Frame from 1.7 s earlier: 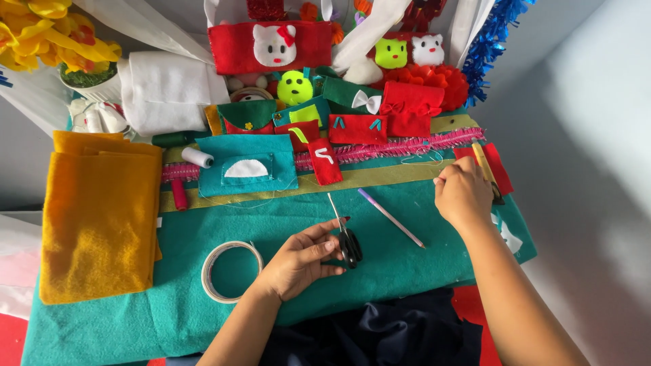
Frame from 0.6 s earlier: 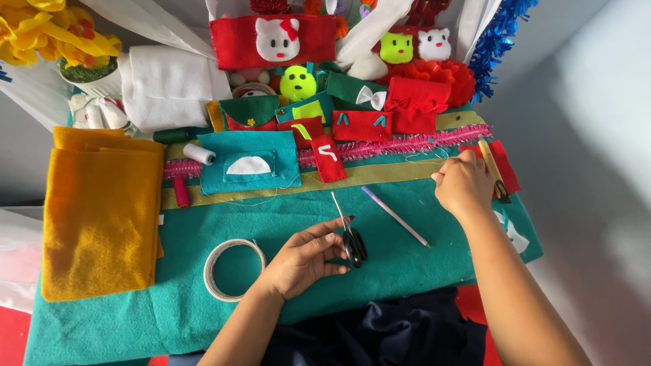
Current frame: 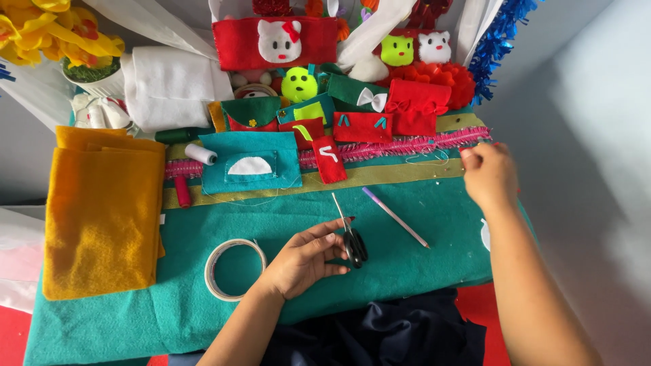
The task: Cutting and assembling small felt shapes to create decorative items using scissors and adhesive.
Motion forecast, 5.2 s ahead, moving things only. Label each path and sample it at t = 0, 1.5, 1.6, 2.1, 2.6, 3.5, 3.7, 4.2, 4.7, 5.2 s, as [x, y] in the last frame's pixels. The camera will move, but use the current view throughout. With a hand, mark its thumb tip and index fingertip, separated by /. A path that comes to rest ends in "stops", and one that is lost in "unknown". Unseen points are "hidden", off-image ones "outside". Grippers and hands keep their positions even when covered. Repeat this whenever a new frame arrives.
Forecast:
black-handled scissors: [351, 238] [350, 230] [352, 232] [372, 229] [366, 240] stops
white felt semicircle: [249, 166] [249, 166] [249, 166] [249, 166] [250, 165] [356, 246] [352, 252] [349, 232] stops
left hand: [335, 238]/[349, 221] [335, 239]/[347, 217] [336, 239]/[349, 217] [336, 250]/[342, 239] [257, 165]/[225, 149] [348, 252]/[342, 234] [353, 253]/[342, 261] [343, 239]/[351, 235] [348, 241]/[354, 246] [344, 239]/[350, 242]
right hand: [465, 153]/[471, 158] [419, 205]/[426, 177] [375, 253]/[386, 198] [360, 271]/[376, 219] [371, 261]/[375, 232] [360, 252]/[359, 250] [360, 264]/[374, 269] [471, 154]/[469, 152] [452, 153]/[451, 155] [476, 138]/[473, 158]

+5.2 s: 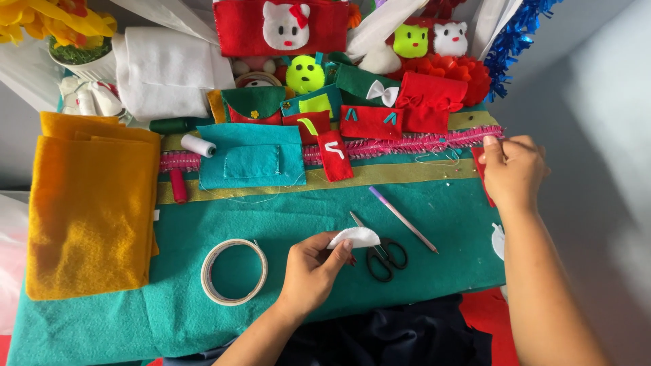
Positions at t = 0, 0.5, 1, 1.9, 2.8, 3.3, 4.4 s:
white felt semicircle: [355, 238] [354, 238] [354, 239] [357, 243] [356, 249] [357, 249] [342, 240]
left hand: [349, 243]/[355, 245] [348, 243]/[353, 248] [349, 244]/[354, 248] [344, 244]/[351, 261] [350, 250]/[357, 252] [351, 251]/[357, 252] [346, 251]/[341, 221]
right hand: [489, 138]/[484, 159] [516, 148]/[538, 141] [464, 152]/[467, 150] [438, 122]/[439, 122] [416, 103]/[415, 107] [415, 102]/[415, 106] [408, 251]/[408, 255]

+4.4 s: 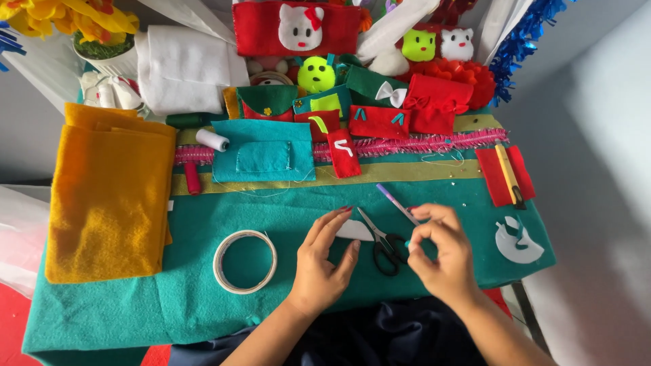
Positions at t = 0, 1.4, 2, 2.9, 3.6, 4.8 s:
white felt semicircle: [354, 231] [354, 231] [354, 231] [354, 231] [355, 239] [350, 244]
tiny teal felt dot: [408, 244] [370, 281] [369, 281] hidden hidden hidden
left hand: [356, 242]/[351, 213] [322, 242]/[341, 228] [322, 249]/[348, 227] [344, 236]/[341, 219] [353, 240]/[357, 238] [351, 244]/[354, 241]
right hand: [416, 244]/[416, 248] [375, 281]/[373, 282] [375, 282]/[372, 283] [372, 277]/[371, 279] [367, 239]/[369, 246] [365, 245]/[366, 245]

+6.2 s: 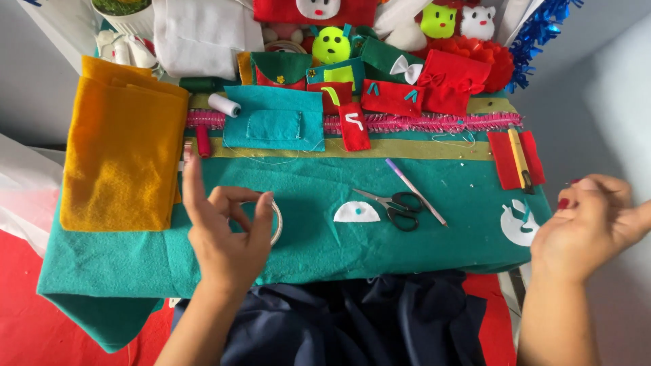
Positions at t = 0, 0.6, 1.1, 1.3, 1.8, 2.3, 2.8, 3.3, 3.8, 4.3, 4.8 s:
black-handled scissors: [393, 205] [393, 205] [393, 205] [393, 205] [393, 205] [403, 192] [392, 258] [368, 281] [363, 276] stops
roll of white tape: [254, 221] [254, 221] [343, 263] [347, 270] [326, 272] [323, 264] [320, 264] [315, 266] [319, 271] stops
left hand: [267, 196]/[195, 160] [276, 248]/[240, 188] [353, 301]/[331, 225] [360, 308]/[346, 233] [336, 301]/[334, 241] [318, 286]/[336, 236] [326, 276]/[324, 233] [319, 276]/[326, 244] [329, 283]/[327, 252] [331, 283]/[332, 254] [333, 284]/[334, 254]
right hand: [589, 188]/[623, 198] [409, 224]/[411, 209] [376, 254]/[368, 237] [373, 257]/[370, 256] [421, 219]/[426, 196] [416, 215]/[423, 203] [393, 295]/[404, 275] [377, 319]/[372, 304] [392, 315]/[379, 312] [388, 311]/[383, 306] [384, 306]/[385, 303]

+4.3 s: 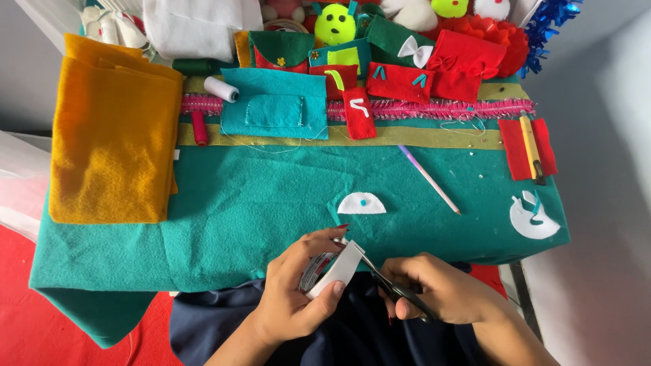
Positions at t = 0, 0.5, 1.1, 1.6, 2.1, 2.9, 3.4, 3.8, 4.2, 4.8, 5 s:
black-handled scissors: [392, 286] [389, 283] [390, 282] [389, 279] [382, 266] [380, 252] [373, 264] [363, 294] [366, 293] stops
roll of white tape: [331, 270] [331, 270] [331, 270] [330, 270] [326, 268] [260, 228] stops
small strip of white tape: hidden hidden hidden hidden hidden [354, 243] [347, 257] [335, 237] [337, 235] [345, 237] [343, 237]
left hand: [340, 281]/[340, 250] [342, 283]/[342, 250] [341, 283]/[342, 251] [340, 280]/[341, 250] [339, 282]/[331, 250] [319, 245]/[320, 235] [336, 255]/[339, 256] [325, 244]/[327, 241] [325, 245]/[329, 246] [334, 249]/[338, 249] [334, 250]/[337, 249]
right hand: [399, 310]/[391, 302] [395, 305]/[393, 299] [391, 310]/[396, 298] [385, 311]/[397, 292] [377, 307]/[400, 274] [380, 281]/[391, 234] [377, 286]/[385, 246] [358, 324]/[361, 309] [359, 320]/[364, 311] stops

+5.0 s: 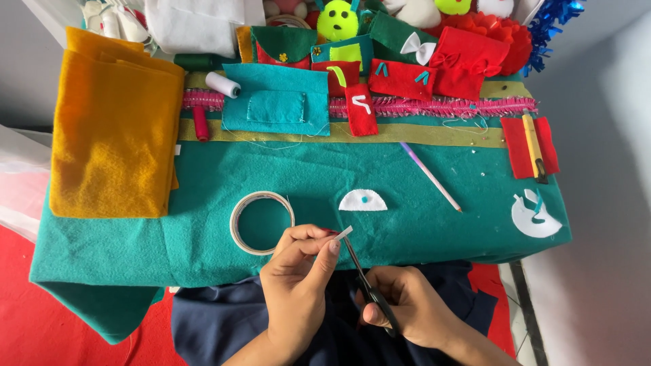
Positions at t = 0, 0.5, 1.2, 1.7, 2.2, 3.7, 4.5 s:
black-handled scissors: [369, 287] [369, 287] [368, 284] [371, 259] [369, 264] [386, 250] [386, 250]
small strip of white tape: [345, 232] [352, 235] [350, 235] [349, 239] [346, 247] [383, 274] [382, 253]
left hand: [335, 245]/[339, 244] [339, 246]/[343, 246] [339, 246]/[343, 244] [342, 251]/[307, 204] [342, 244]/[304, 206] [352, 258]/[372, 229] [332, 254]/[362, 222]
right hand: [362, 313]/[364, 306] [363, 312]/[365, 306] [351, 310]/[373, 300] [364, 287]/[381, 256] [363, 284]/[383, 259] [418, 238]/[415, 237] [521, 215]/[523, 211]

